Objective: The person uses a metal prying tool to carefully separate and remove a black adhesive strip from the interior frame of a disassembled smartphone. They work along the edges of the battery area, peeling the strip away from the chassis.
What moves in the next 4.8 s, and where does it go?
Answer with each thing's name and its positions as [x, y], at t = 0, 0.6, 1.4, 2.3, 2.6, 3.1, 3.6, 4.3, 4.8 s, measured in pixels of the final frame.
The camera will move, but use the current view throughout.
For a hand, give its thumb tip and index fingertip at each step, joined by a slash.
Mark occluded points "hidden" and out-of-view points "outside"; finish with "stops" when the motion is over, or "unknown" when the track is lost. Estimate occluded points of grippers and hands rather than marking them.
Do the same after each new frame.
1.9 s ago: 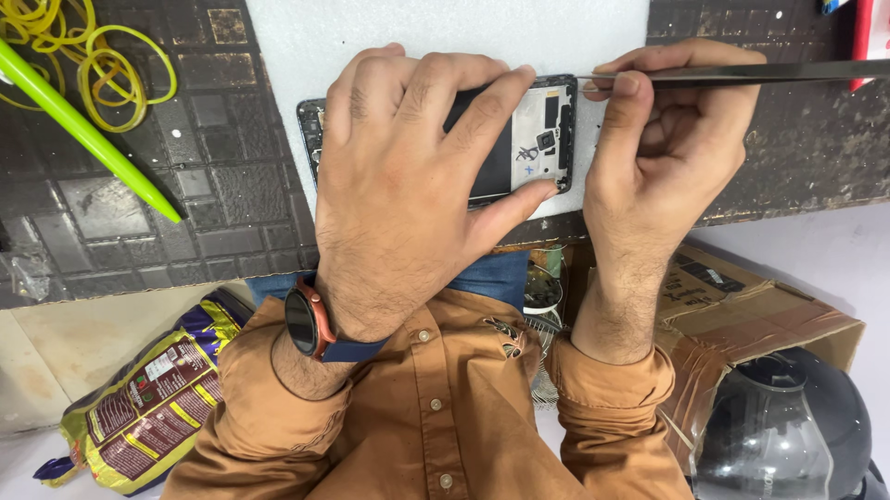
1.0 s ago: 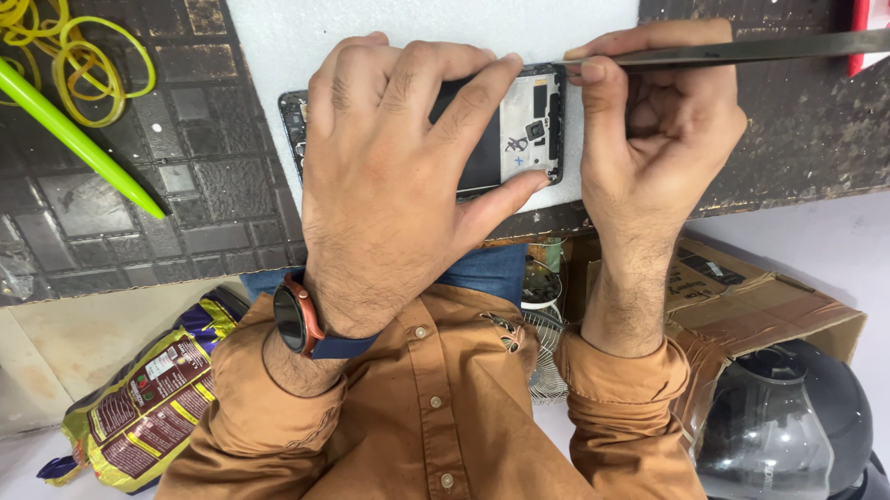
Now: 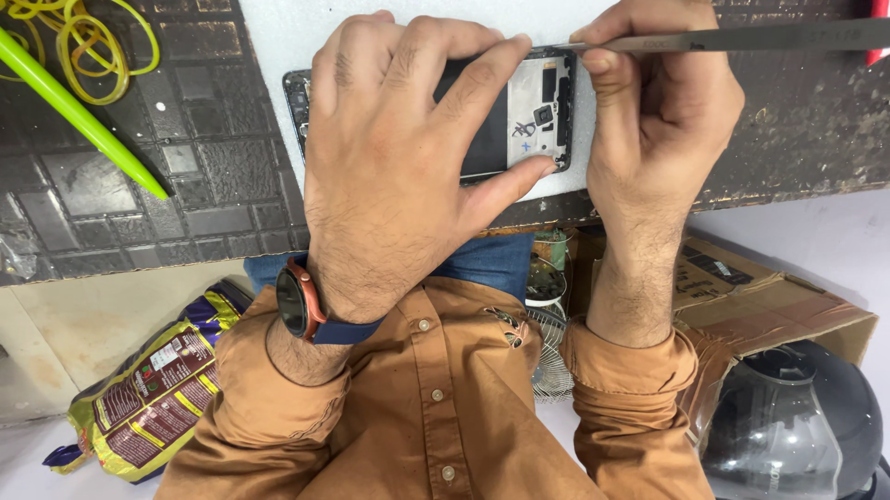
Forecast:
disassembled smartphone frame: [431, 119] [430, 114] [426, 108] [420, 111] [417, 110] [412, 123] [411, 147] [392, 147] [396, 160]
metal tweezers: [723, 39] [722, 19] [661, 10] [687, 10] [687, 13] [683, 22] [557, 25] [519, 75] [524, 78]
left hand: [529, 168]/[507, 50] [524, 166]/[505, 50] [522, 159]/[500, 41] [518, 159]/[493, 41] [514, 156]/[488, 40] [524, 166]/[477, 22] [529, 187]/[463, 53] [493, 189]/[428, 207] [501, 201]/[425, 221]
right hand: [596, 30]/[608, 42] [608, 36]/[609, 40] [592, 29]/[594, 26] [611, 13]/[614, 31] [608, 13]/[614, 26] [655, 51]/[626, 54] [562, 77]/[574, 41] [550, 76]/[574, 75] [560, 74]/[573, 68]

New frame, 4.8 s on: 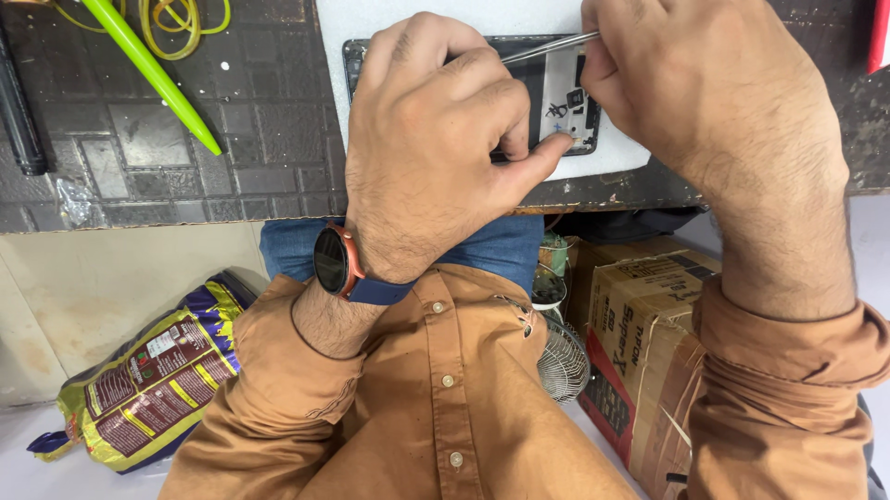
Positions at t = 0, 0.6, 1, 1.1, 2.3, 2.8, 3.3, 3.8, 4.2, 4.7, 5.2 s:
disassembled smartphone frame: [473, 99] [472, 99] [476, 102] [478, 103] [490, 97] [494, 99] [503, 124] [503, 124] [503, 124] [538, 129] [492, 69]
metal tweezers: [584, 39] [752, 21] hidden hidden [843, 37] [815, 54] [823, 65] [832, 77] [824, 71] [800, 91] [828, 58]
white foam pad: [491, 53] [491, 53] [491, 53] [491, 53] [491, 53] [491, 53] [491, 53] [491, 53] [491, 53] [526, 76] [519, 62]
left hand: [560, 144]/[494, 155] [551, 148]/[493, 156] [556, 151]/[499, 160] [559, 151]/[498, 162] [560, 114]/[529, 126] [565, 120]/[528, 135] [579, 144]/[556, 147] [376, 182]/[342, 163] [512, 214]/[511, 114] [557, 172]/[540, 130] [561, 92]/[544, 50]
right hand: [617, 37]/[630, 29] [774, 16]/[774, 37] [862, 19]/[797, 75] [850, 20]/[788, 68] [820, 39]/[759, 61] [804, 43]/[759, 74] [860, 78]/[770, 121] [886, 93]/[804, 84] [874, 89]/[816, 54] [853, 73]/[799, 69] [868, 69]/[821, 49]

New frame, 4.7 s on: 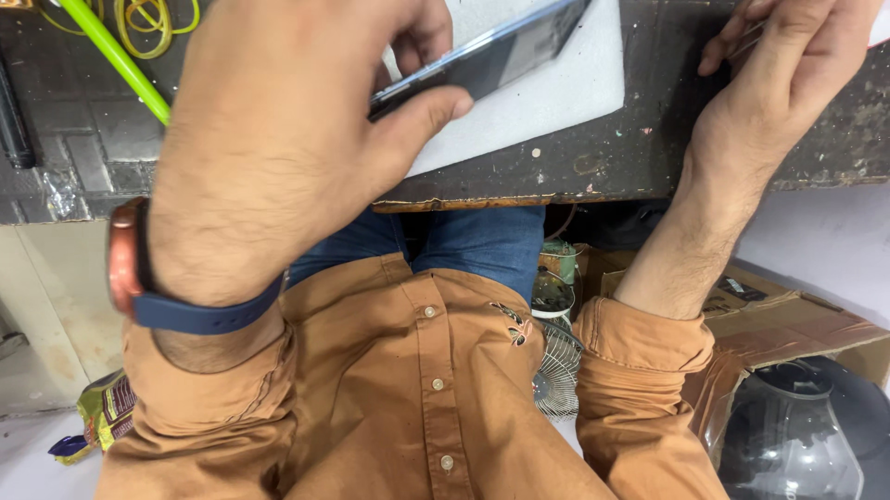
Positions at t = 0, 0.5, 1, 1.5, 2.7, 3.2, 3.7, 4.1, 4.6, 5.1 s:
disassembled smartphone frame: [452, 72] [398, 9] [338, 1] outside outside outside outside outside [353, 4] outside
metal tweezers: [758, 35] outside outside outside [574, 9] [568, 22] [571, 31] [574, 56] [609, 24] [692, 61]
white foam pad: [480, 49] [465, 31] stops
left hand: [451, 101]/[413, 44] [445, 10]/outside [397, 9]/outside outside outside outside outside outside outside [343, 18]/outside
right hand: [809, 6]/[757, 13] [827, 0]/outside outside [495, 16]/[525, 18] [458, 34]/[485, 32] [451, 43]/[475, 37] [457, 51]/[474, 47] [455, 67]/[474, 62] [496, 52]/[515, 47] [578, 56]/[588, 42]

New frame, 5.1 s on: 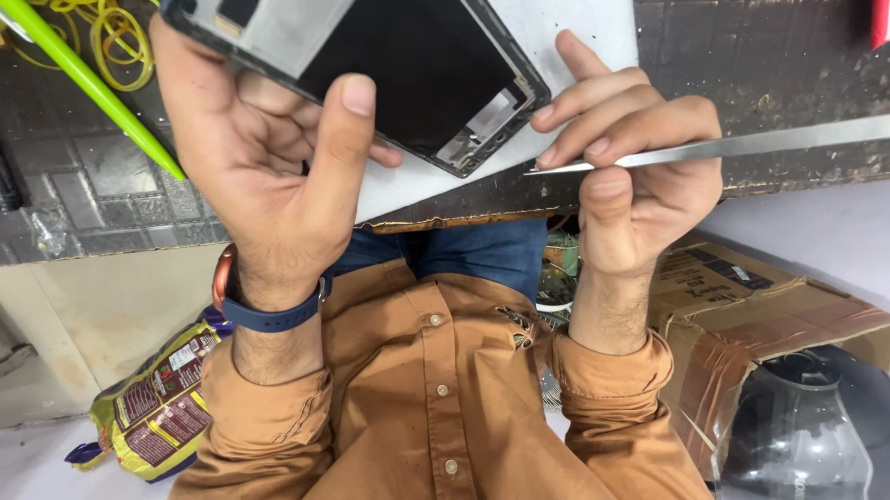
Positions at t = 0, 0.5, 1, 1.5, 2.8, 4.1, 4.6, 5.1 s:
disassembled smartphone frame: [382, 53] [433, 93] [517, 93] [585, 92] stops
metal tweezers: [716, 149] [719, 141] [779, 112] [851, 146] [853, 109] [865, 77] [864, 81] [837, 100]
white foam pad: [480, 69] [480, 69] [478, 79] [514, 72] [542, 46] [542, 46] [542, 46] [506, 81]
left hand: [354, 95]/[253, 18] [438, 179]/[384, 87] [459, 178]/outside [482, 225]/outside unknown
right hand: [599, 142]/[606, 113] [605, 185]/[601, 159] [691, 116]/[686, 104] [781, 120]/[771, 116] [750, 94]/[758, 90] [760, 62]/[766, 58] [760, 67]/[764, 65] [735, 92]/[737, 87]

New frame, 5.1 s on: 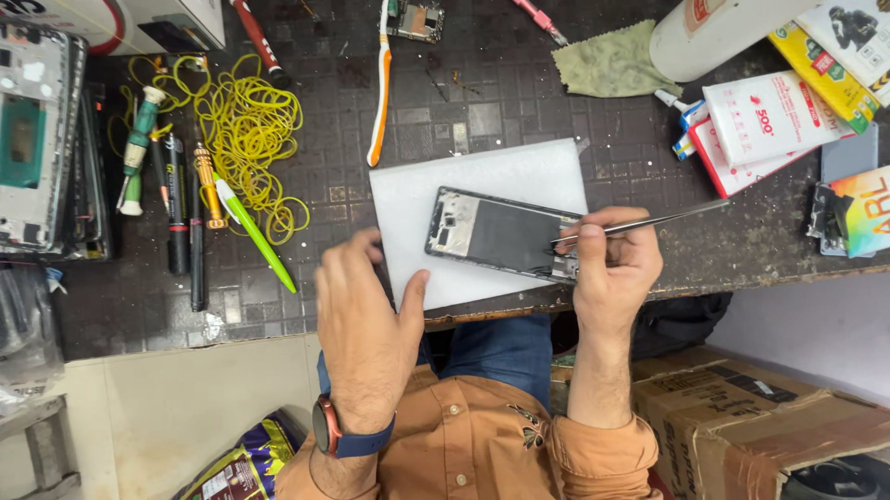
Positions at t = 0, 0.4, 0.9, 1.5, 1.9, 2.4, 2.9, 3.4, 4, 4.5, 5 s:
disassembled smartphone frame: [506, 235] [505, 246] [500, 207] [487, 195] [479, 195] [475, 189] [478, 190] [508, 184] [442, 181] [485, 209] [505, 210]
metal tweezers: [640, 224] [653, 235] [687, 232] [634, 226] [553, 242] [529, 236] [525, 243] [632, 260] [590, 263] [550, 253] [545, 236]
white foam pad: [481, 225] [473, 229] [464, 215] stops
left hand: [423, 273]/[373, 229] [459, 237]/[417, 175] [469, 217]/[442, 181] [454, 208]/[429, 174] [442, 207]/[416, 172] [440, 200]/[414, 166] [444, 200]/[418, 167] [471, 219]/[456, 196] [493, 241]/[474, 206] [498, 253]/[483, 227] [502, 253]/[485, 230]
right hand: [589, 223]/[593, 221] [597, 241]/[603, 230] [648, 229]/[644, 218] [591, 219]/[593, 205] [507, 234]/[524, 231] [486, 230]/[501, 228] [483, 233]/[498, 231] [602, 255]/[583, 249] [540, 238]/[550, 232] [515, 237]/[522, 225] [513, 239]/[522, 232]

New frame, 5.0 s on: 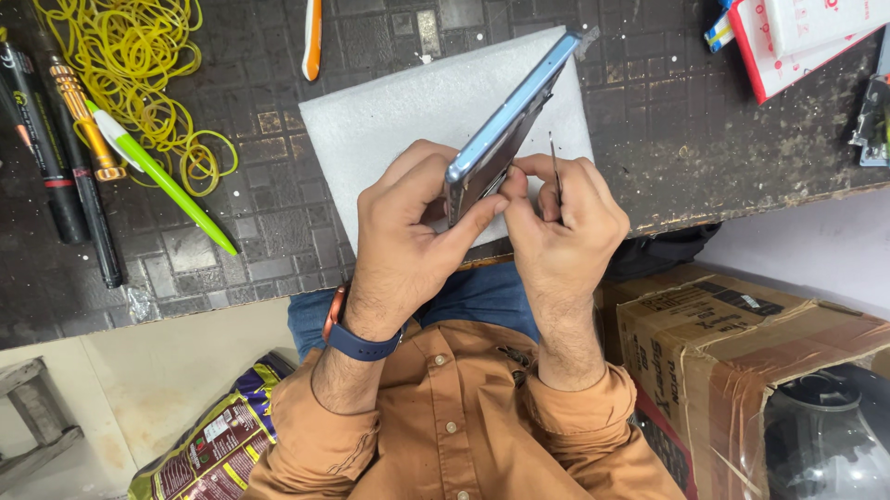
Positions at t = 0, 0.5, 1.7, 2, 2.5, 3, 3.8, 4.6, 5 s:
disassembled smartphone frame: [501, 139] [494, 128] [470, 130] [444, 111] [455, 119] [465, 120] [437, 109] [448, 101] [436, 111]
metal tweezers: [556, 174] [534, 153] [526, 150] [542, 161] [534, 166] [521, 144] [523, 137] [632, 198] [627, 186]
left hand: [502, 201]/[478, 170] [498, 192]/[475, 163] [481, 184]/[466, 153] [480, 181]/[464, 157] [481, 180]/[465, 156] [482, 185]/[469, 151] [478, 179]/[456, 149] [463, 192]/[434, 140] [472, 185]/[452, 129]
right hand: [514, 179]/[526, 169] [508, 184]/[522, 161] [509, 177]/[523, 166] [512, 171]/[528, 164] [508, 163]/[516, 145] [507, 159]/[520, 149] [517, 176]/[526, 175] [602, 206]/[574, 164] [589, 196]/[593, 173]

